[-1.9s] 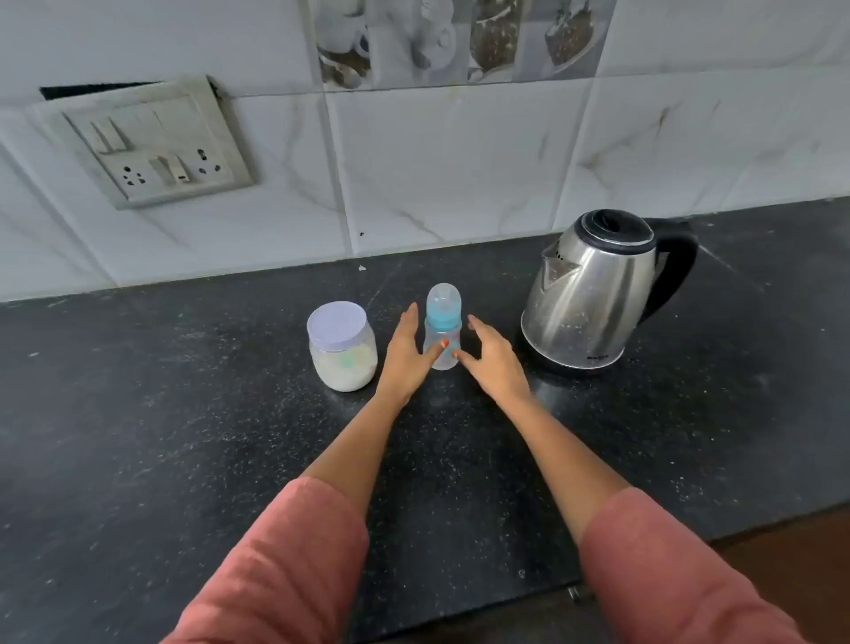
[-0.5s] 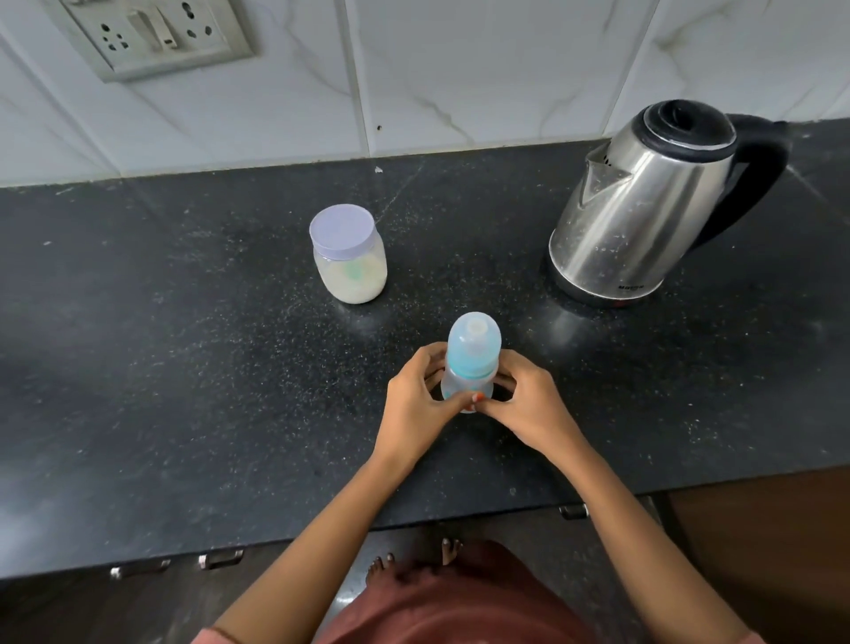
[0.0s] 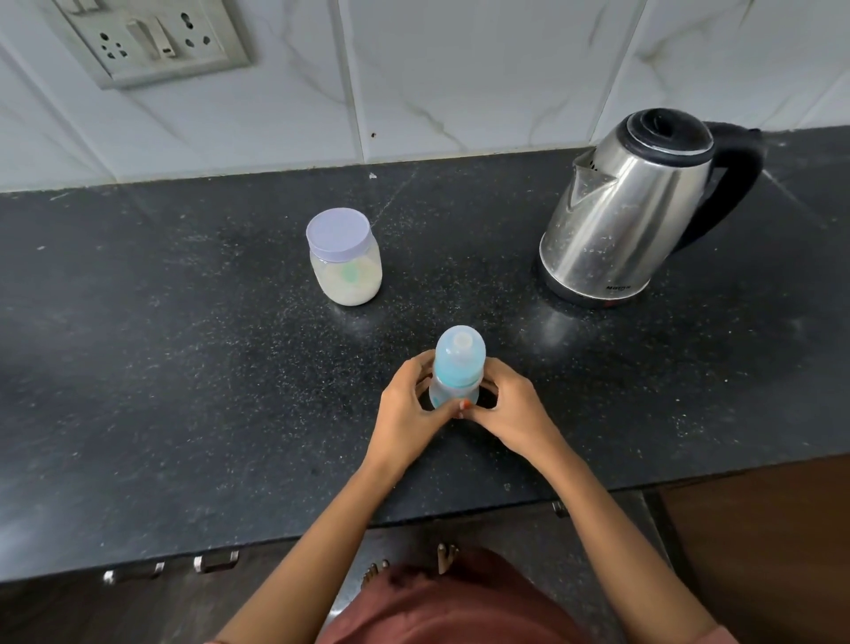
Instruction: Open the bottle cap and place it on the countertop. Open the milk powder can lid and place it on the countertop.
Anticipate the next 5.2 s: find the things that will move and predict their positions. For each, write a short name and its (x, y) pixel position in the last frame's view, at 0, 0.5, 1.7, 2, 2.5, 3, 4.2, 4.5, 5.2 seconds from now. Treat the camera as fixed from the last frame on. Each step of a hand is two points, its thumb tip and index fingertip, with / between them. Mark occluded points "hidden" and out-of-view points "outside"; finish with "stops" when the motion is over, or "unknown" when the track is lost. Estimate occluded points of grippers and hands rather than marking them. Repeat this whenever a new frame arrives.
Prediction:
blue bottle cap with clear dome: (460, 356) (458, 355) (453, 359) (457, 367) (456, 365) (454, 366) (471, 334) (544, 326) (563, 377)
right hand: (452, 409)/(459, 356) (443, 389)/(454, 316) (437, 377)/(434, 327) (476, 377)/(428, 372) (475, 369)/(428, 363) (472, 369)/(427, 364) (474, 353)/(441, 313) (538, 334)/(525, 289) (554, 386)/(553, 341)

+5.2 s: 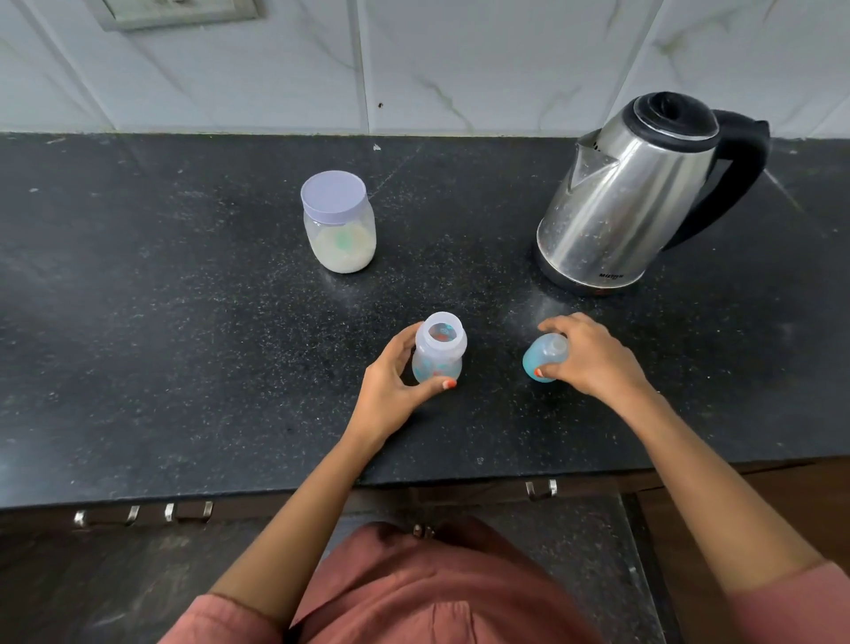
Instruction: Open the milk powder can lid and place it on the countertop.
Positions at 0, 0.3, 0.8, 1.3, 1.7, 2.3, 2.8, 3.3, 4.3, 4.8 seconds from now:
clear milk powder jar: (341, 238) (341, 238) (340, 234) (333, 242) (303, 287) (273, 352) (270, 349) (271, 353) (274, 358) (277, 358)
lavender jar lid: (333, 194) (333, 194) (331, 193) (326, 198) (292, 236) (259, 313) (245, 309) (245, 313) (247, 328) (248, 321)
left hand: (451, 386)/(428, 327) (396, 348)/(376, 308) (349, 265)/(305, 212) (345, 261)/(309, 201) (317, 313)/(280, 233) (296, 380)/(255, 301) (311, 385)/(268, 299) (310, 372)/(277, 304) (313, 384)/(279, 311) (315, 387)/(275, 307)
right hand: (536, 367)/(540, 323) (506, 295)/(506, 262) (365, 249)/(372, 192) (342, 247)/(352, 191) (311, 295)/(327, 219) (286, 372)/(308, 289) (231, 352)/(265, 266) (252, 347)/(244, 286) (291, 346)/(227, 321) (260, 351)/(237, 298)

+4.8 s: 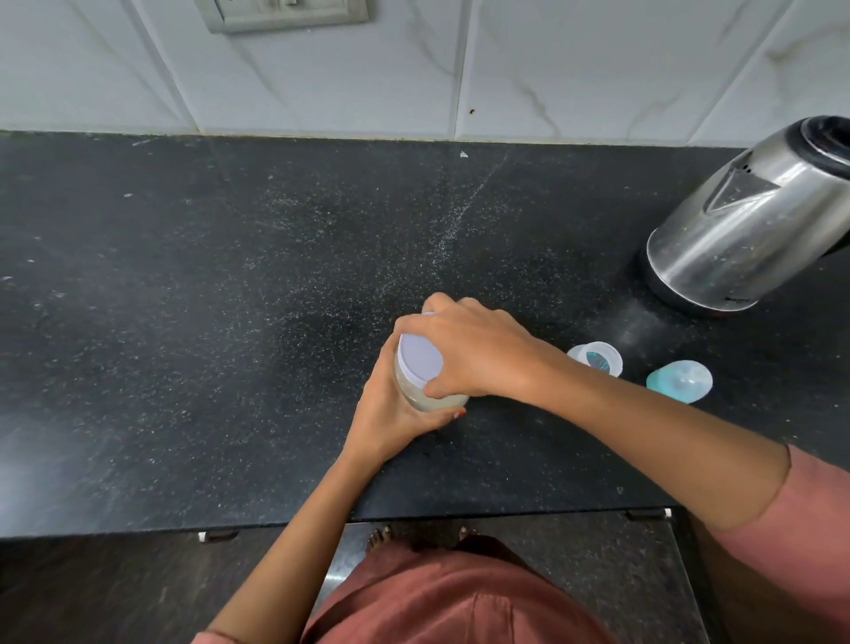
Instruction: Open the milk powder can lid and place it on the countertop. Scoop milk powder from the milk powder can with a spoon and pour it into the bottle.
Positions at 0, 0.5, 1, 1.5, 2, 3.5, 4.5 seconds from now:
clear milk powder jar: (432, 386) (434, 387) (434, 387) (435, 377) (435, 366) (435, 371) (434, 373)
lavender jar lid: (425, 355) (426, 349) (427, 348) (429, 336) (435, 273) (436, 290) (436, 290)
right hand: (424, 381)/(392, 324) (394, 370)/(406, 307) (399, 387)/(394, 311) (435, 369)/(388, 306) (434, 304)/(417, 248) (453, 331)/(428, 327) (469, 330)/(466, 349)

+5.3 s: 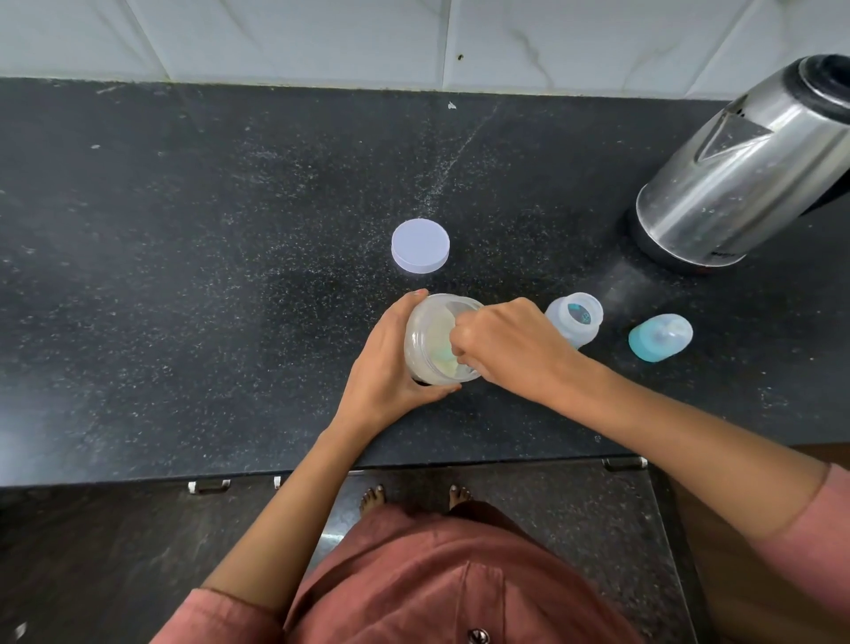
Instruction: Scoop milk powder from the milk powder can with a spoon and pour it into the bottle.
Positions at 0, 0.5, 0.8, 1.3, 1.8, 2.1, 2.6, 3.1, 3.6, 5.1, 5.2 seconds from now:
mint green measuring spoon: (450, 364) (446, 368) (454, 374) (447, 378) (457, 356) (466, 350) (454, 368) (464, 382) (466, 380) (476, 352) (476, 352)
right hand: (478, 355)/(474, 355) (450, 357)/(447, 356) (461, 365)/(461, 370) (452, 379)/(449, 379) (478, 354)/(476, 351) (492, 348)/(492, 345) (462, 365)/(455, 362) (467, 375)/(447, 372) (469, 371)/(450, 368) (509, 360)/(501, 350) (511, 359)/(502, 349)

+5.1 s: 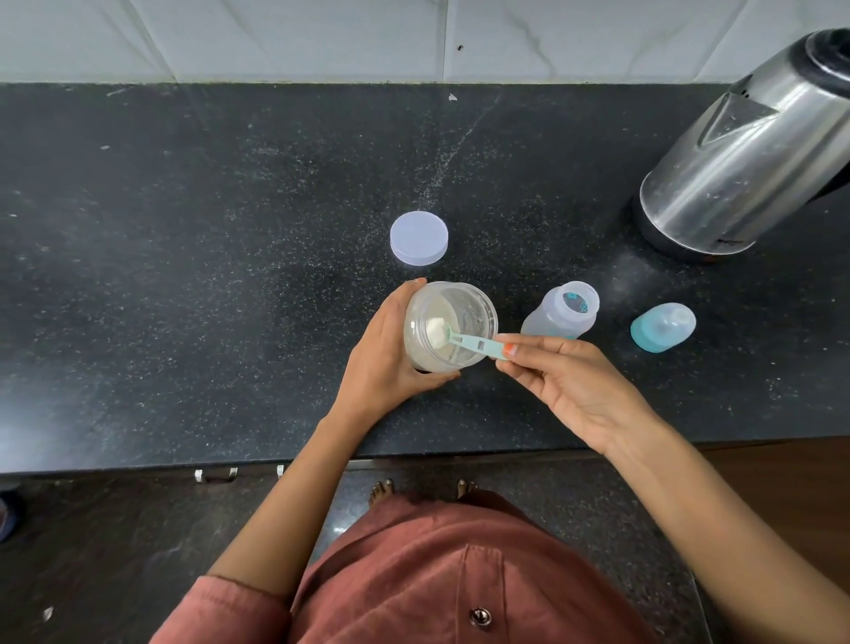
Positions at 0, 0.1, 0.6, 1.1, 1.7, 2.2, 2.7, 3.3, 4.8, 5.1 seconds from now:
mint green measuring spoon: (469, 341) (468, 341) (472, 345) (459, 321) (458, 330) (454, 359) (459, 364) (461, 357) (475, 340) (477, 343)
left hand: (461, 374)/(421, 282) (460, 375)/(421, 282) (462, 375)/(427, 282) (474, 369)/(434, 284) (471, 369)/(437, 283) (471, 373)/(436, 283) (474, 372)/(442, 284) (471, 371)/(438, 283) (467, 372)/(433, 281) (462, 373)/(427, 282)
right hand: (502, 349)/(493, 339) (503, 348)/(495, 338) (505, 358)/(500, 346) (477, 340)/(473, 341) (473, 345)/(460, 345) (463, 354)/(454, 347) (467, 361)/(455, 360) (471, 356)/(462, 348) (504, 350)/(507, 338) (508, 350)/(507, 344)

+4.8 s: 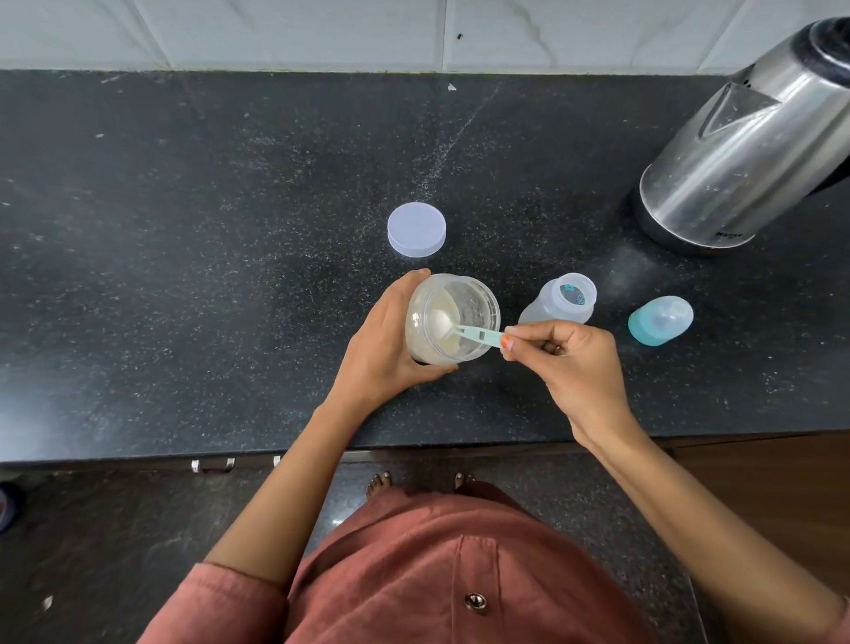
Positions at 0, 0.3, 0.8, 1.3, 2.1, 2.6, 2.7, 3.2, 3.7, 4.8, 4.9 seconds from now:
clear baby bottle: (560, 303) (560, 303) (560, 303) (560, 303) (560, 303) (560, 303) (560, 303) (560, 303) (560, 303) (524, 361) (499, 365)
clear milk powder jar: (450, 320) (449, 318) (440, 312) (443, 313) (425, 305) stops
mint green measuring spoon: (471, 332) (473, 334) (463, 322) (467, 326) (461, 303) (450, 268) (450, 264) (451, 253) (466, 242) (458, 254) (453, 257)
left hand: (463, 364)/(429, 272) (458, 365)/(424, 274) (452, 360)/(415, 268) (454, 363)/(419, 271) (447, 356)/(409, 267) (447, 351)/(398, 260) (443, 353)/(389, 261) (418, 331)/(402, 304) (561, 352)/(528, 279) (528, 387)/(498, 322) (506, 389)/(476, 324)
right hand: (500, 342)/(503, 329) (504, 342)/(503, 336) (501, 331)/(500, 325) (502, 335)/(501, 329) (504, 307)/(502, 298) (491, 266)/(486, 256) (492, 262)/(484, 251) (488, 241)/(481, 234) (506, 230)/(498, 221) (496, 241)/(490, 233) (492, 246)/(485, 237)

